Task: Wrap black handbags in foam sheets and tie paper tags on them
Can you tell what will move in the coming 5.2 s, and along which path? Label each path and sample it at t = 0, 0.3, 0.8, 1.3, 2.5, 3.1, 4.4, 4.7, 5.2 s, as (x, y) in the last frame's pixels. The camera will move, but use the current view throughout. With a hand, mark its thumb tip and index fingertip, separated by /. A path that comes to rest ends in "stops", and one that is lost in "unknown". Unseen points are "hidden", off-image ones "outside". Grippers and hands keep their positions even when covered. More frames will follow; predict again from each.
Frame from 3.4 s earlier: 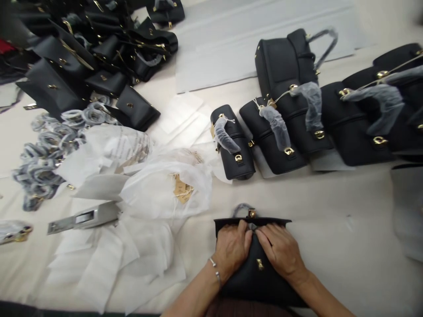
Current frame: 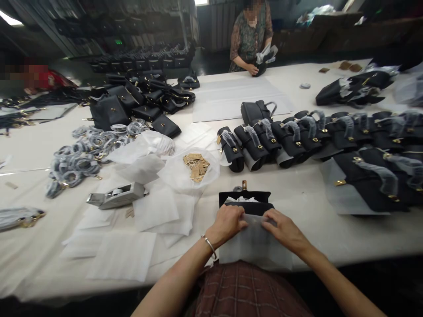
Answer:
white foam sheet: (253, 240) (256, 231) (259, 226) (248, 223) (248, 241) (258, 224) (248, 223) stops
left hand: (246, 225)/(243, 218) (246, 214)/(243, 211) (249, 212)/(249, 206) (251, 228)/(254, 224) (224, 238)/(233, 233) (247, 218)/(246, 213) (250, 220)/(249, 221) (251, 221)/(250, 219) (248, 218)/(247, 218)
right hand: (264, 222)/(265, 225) (259, 219)/(261, 216) (257, 215)/(263, 211) (257, 217)/(254, 217) (253, 222)/(258, 229) (270, 211)/(266, 195) (254, 218)/(253, 217) (256, 219)/(254, 219) (255, 218)/(254, 221)

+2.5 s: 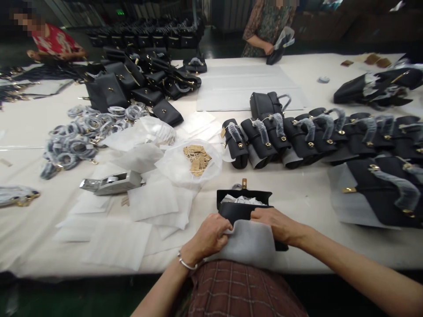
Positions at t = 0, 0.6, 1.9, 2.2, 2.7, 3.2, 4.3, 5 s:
white foam sheet: (246, 243) (257, 226) (247, 224) (247, 223) (247, 221) (246, 219) (249, 225) (250, 228)
left hand: (220, 237)/(231, 233) (247, 219)/(245, 214) (249, 221)/(248, 222) (250, 222)/(249, 220) (247, 218)/(246, 218) (251, 230)/(252, 226) (253, 248)/(252, 224) (255, 244)/(249, 223)
right hand: (253, 224)/(257, 232) (274, 217)/(270, 199) (254, 220)/(253, 219) (256, 221)/(254, 221) (254, 219)/(253, 222) (251, 218)/(249, 218) (249, 210)/(241, 206) (256, 223)/(248, 219)

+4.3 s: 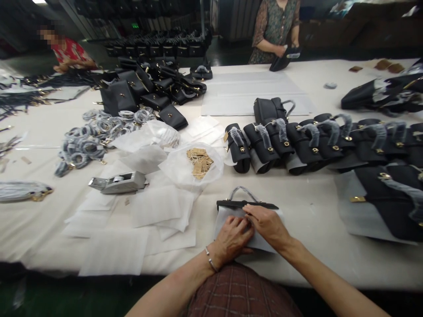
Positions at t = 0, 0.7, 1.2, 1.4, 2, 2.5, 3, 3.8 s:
right hand: (249, 215)/(241, 211) (255, 229)/(248, 224) (258, 233)/(246, 225) (252, 228)/(247, 227) (253, 225)/(248, 223) (253, 227)/(254, 232) (250, 223)/(253, 225) (252, 222)/(254, 228)

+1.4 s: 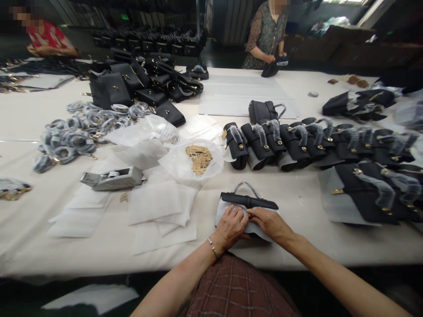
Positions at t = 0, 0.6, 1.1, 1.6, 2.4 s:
left hand: (253, 238)/(247, 217) (252, 238)/(252, 221) (251, 239)/(251, 226) (251, 238)/(250, 223) (254, 240)/(252, 226)

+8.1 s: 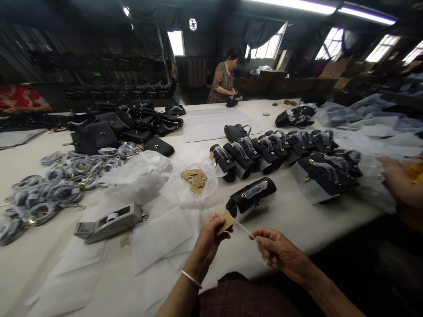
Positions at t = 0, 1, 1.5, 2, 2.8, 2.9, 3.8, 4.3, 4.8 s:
black handbag with gold clasp: (252, 198) (252, 198) (252, 198) (252, 198) (254, 191) (253, 190) (249, 181) stops
white foam sheet: (245, 212) (245, 212) (245, 212) (245, 212) (236, 204) (235, 204) (237, 192) stops
brown paper tag with string: (225, 222) (232, 214) (230, 221) (245, 239) (252, 198) (251, 198) (254, 204) (255, 208) (243, 203)
left hand: (225, 219)/(220, 223) (231, 207)/(226, 214) (229, 215)/(229, 217) (242, 229)/(238, 232) (243, 192)/(251, 191) (244, 191)/(248, 192) (242, 192)/(241, 191) (241, 190)/(238, 193) (242, 209)/(244, 210)
right hand: (257, 239)/(251, 239) (253, 228)/(249, 233) (253, 230)/(250, 236) (265, 213)/(261, 214) (249, 194)/(253, 203) (249, 193)/(252, 201) (252, 200)/(252, 200) (252, 205)/(253, 209) (247, 200)/(247, 207)

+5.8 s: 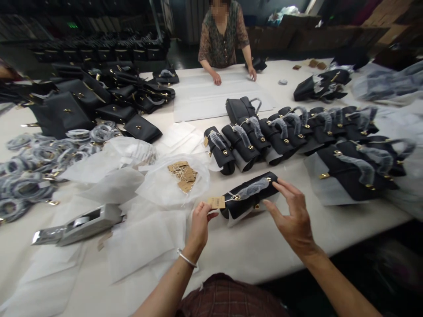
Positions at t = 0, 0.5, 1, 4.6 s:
left hand: (212, 205)/(213, 210) (217, 207)/(217, 215) (210, 193)/(210, 199) unknown
right hand: (267, 202)/(273, 186) (239, 199)/(237, 200) (241, 199)/(241, 199) unknown

